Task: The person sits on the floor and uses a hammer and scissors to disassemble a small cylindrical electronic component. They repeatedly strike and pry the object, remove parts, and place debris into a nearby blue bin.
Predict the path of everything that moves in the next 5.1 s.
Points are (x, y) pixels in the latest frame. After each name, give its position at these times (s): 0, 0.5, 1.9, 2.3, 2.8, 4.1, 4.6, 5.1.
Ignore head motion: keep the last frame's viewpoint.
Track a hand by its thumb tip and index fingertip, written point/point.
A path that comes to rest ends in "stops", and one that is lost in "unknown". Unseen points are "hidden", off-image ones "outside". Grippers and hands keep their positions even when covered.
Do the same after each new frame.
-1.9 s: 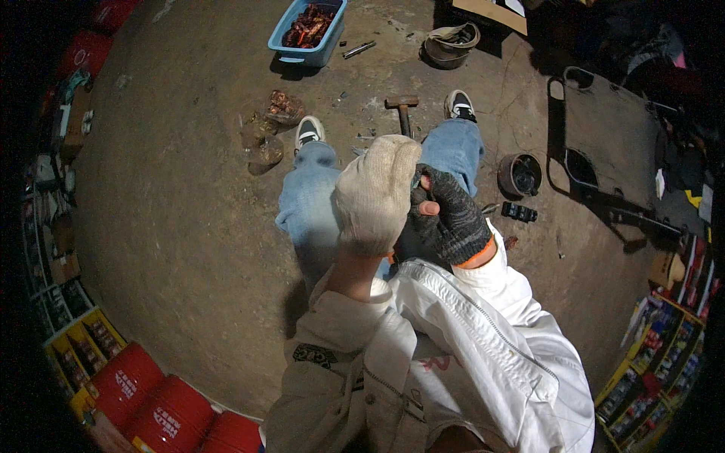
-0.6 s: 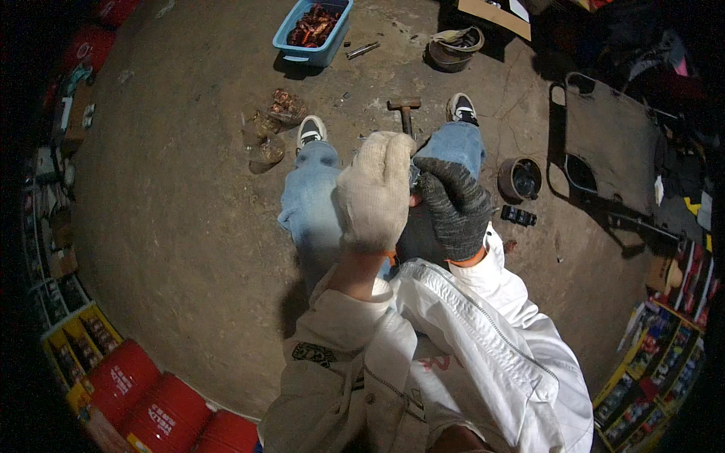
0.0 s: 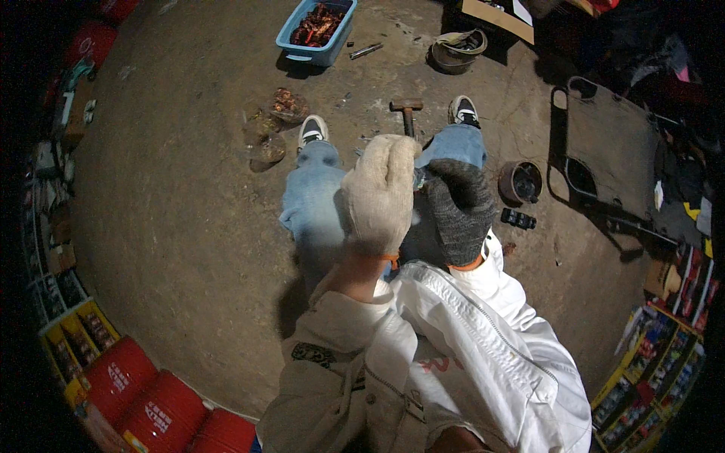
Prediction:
left hand: (401, 150)/(412, 154) (402, 150)/(407, 149) (399, 148)/(404, 151) (401, 148)/(407, 148) (407, 149)/(409, 151) (420, 138)/(414, 152) (416, 125)/(414, 142) (387, 123)/(393, 140)
right hand: (432, 188)/(432, 172) (421, 199)/(439, 173) (428, 196)/(443, 173) (421, 195)/(430, 176) (433, 188)/(441, 169) (438, 174)/(445, 160) (443, 164)/(450, 148) (416, 165)/(425, 149)

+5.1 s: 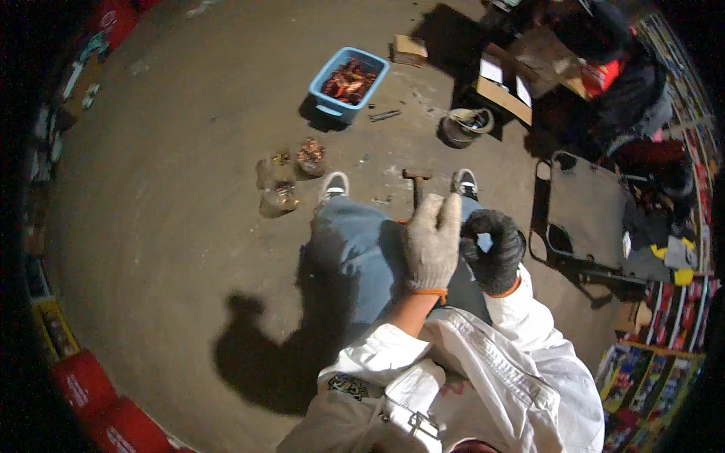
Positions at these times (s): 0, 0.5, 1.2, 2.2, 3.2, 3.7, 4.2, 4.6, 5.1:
small metal electronic component: hidden hidden hidden hidden (462, 233) (434, 238) (368, 255) (359, 265) (359, 257)
left hand: (453, 200)/(451, 214) (467, 201)/(462, 214) (464, 197)/(463, 213) (464, 203)/(460, 214) (459, 198)/(464, 209) (436, 218)/(429, 213) (383, 236)/(356, 227) (352, 244)/(350, 244) (343, 233)/(349, 235)
right hand: (466, 236)/(478, 224) (476, 234)/(491, 226) (482, 227)/(497, 222) (473, 235)/(481, 227) (460, 242)/(459, 226) (500, 236)/(490, 234) (520, 235)/(510, 222) (488, 248)/(486, 243) (489, 258)/(489, 256)

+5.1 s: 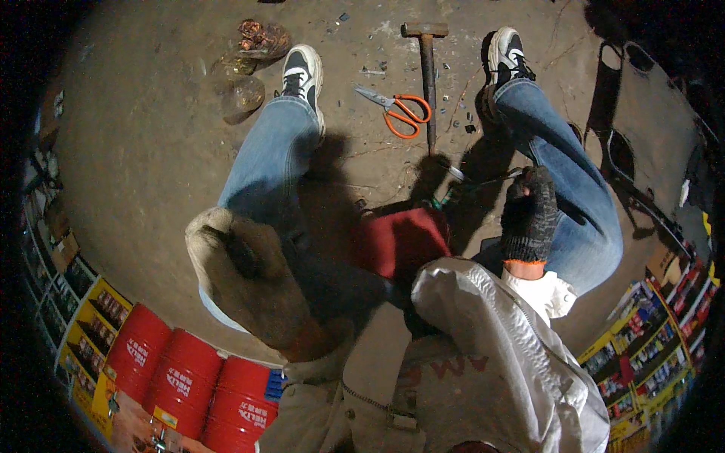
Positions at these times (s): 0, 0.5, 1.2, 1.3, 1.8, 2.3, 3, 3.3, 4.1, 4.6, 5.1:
small metal electronic component: (244, 254) (239, 244) (342, 203) (366, 214) (409, 270) (426, 347) (375, 372) (375, 349) (400, 294) (387, 289) (383, 299)
left hand: (197, 234)/(231, 210) (221, 212)/(218, 203) (304, 187)/(301, 158) (328, 198)/(328, 159) (373, 279)/(390, 227) (419, 385)/(469, 306) (406, 385)/(376, 326) (399, 371)/(388, 305) (416, 304)/(405, 255) (353, 321)/(405, 246) (292, 307)/(416, 246)
right hand: (527, 178)/(528, 175) (523, 169)/(529, 157) (479, 230)/(479, 219) (434, 256)/(441, 238) (409, 299)/(409, 279) (446, 364)/(452, 321) (423, 393)/(435, 376) (451, 376)/(443, 340) (433, 345)/(415, 288) (473, 361)/(419, 365) (477, 354)/(415, 321)

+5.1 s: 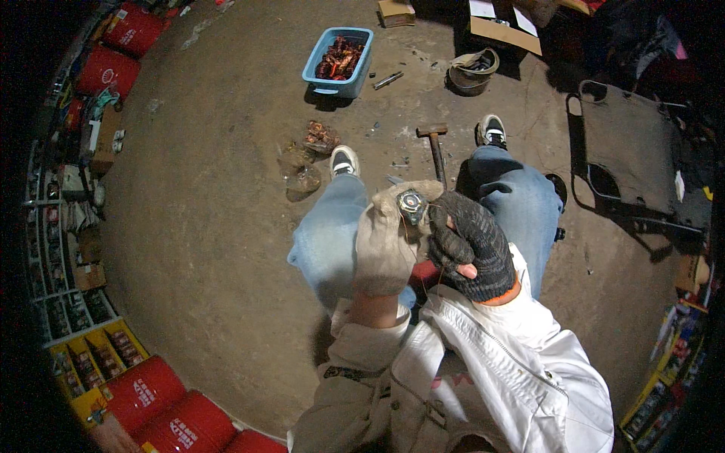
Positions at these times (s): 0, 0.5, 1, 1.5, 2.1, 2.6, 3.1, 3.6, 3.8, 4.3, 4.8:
small metal electronic component: (412, 206) (401, 194) (283, 205) (266, 209) (269, 204) (282, 199) (324, 160) (392, 147) (379, 166) (358, 188) (365, 183)
green-handled screwdriver: hidden hidden hidden hidden hidden hidden (450, 196) (478, 206) (428, 200) (401, 228) (402, 234)
left hand: (374, 195)/(424, 187) (359, 186)/(403, 169) (255, 213)/(289, 189) (248, 206)/(276, 197) (251, 201)/(283, 195) (254, 193)/(288, 187) (304, 149)/(335, 140) (356, 135)/(407, 132) (347, 150)/(398, 149) (324, 181)/(371, 179) (350, 184)/(343, 164)
right hand: (463, 219)/(429, 216) (434, 225)/(433, 189) (447, 209)/(453, 210) (458, 255)/(464, 258) (461, 269)/(464, 270) (447, 263)/(450, 265) (448, 196)/(447, 196) (481, 224)/(479, 181) (447, 254)/(444, 205) (431, 267)/(416, 234) (426, 257)/(414, 230)

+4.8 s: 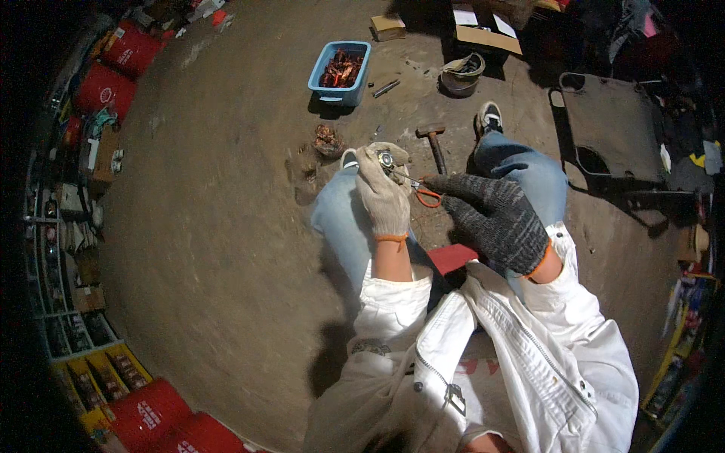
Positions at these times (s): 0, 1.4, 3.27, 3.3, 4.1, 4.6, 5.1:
small metal electronic component: (385, 161) (413, 148) (410, 132) (409, 132) (406, 137) (409, 135) (416, 133)
green-handled screwdriver: (431, 187) hidden (444, 141) (446, 141) (440, 152) (444, 143) (447, 144)
left hand: (374, 159)/(363, 147) (370, 152)/(402, 132) (415, 137)/(395, 125) (414, 138)/(393, 125) (404, 142)/(393, 130) (416, 144)/(389, 124) (419, 139)/(395, 123)
right hand: (454, 204)/(439, 184) (452, 231)/(438, 203) (435, 149)/(433, 150) (437, 148)/(433, 153) (430, 170)/(426, 166) (435, 150)/(430, 161) (439, 154)/(434, 157)

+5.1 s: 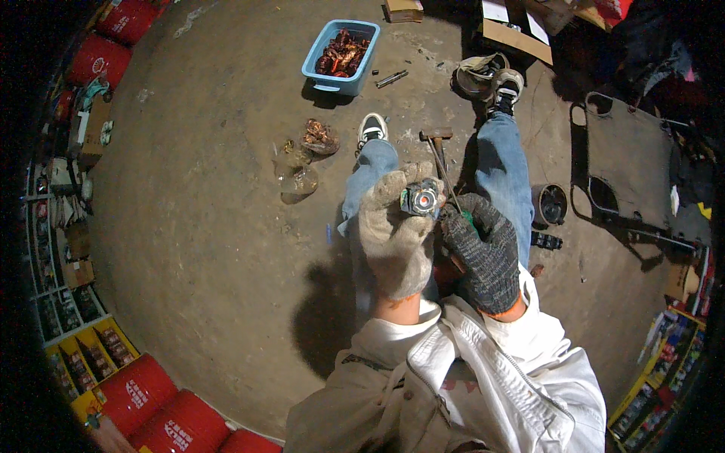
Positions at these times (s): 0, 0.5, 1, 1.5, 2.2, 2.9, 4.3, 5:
small metal electronic component: (420, 199) (417, 198) (421, 205) (435, 220) (427, 212) (410, 197) (446, 211) (450, 207)
green-handled screwdriver: (458, 206) (455, 208) (461, 205) (475, 207) (474, 204) (466, 209) (483, 199) (480, 193)
left hand: (423, 216)/(395, 172) (422, 219)/(396, 175) (422, 224)/(401, 177) (442, 235)/(427, 192) (412, 227)/(412, 188) (418, 202)/(413, 181) (437, 224)/(451, 188) (452, 228)/(439, 187)
right hand: (445, 221)/(438, 217) (443, 222)/(435, 215) (450, 218)/(444, 211) (453, 218)/(443, 213) (455, 220)/(440, 224) (441, 223)/(432, 230) (458, 205)/(457, 218) (461, 209)/(453, 213)

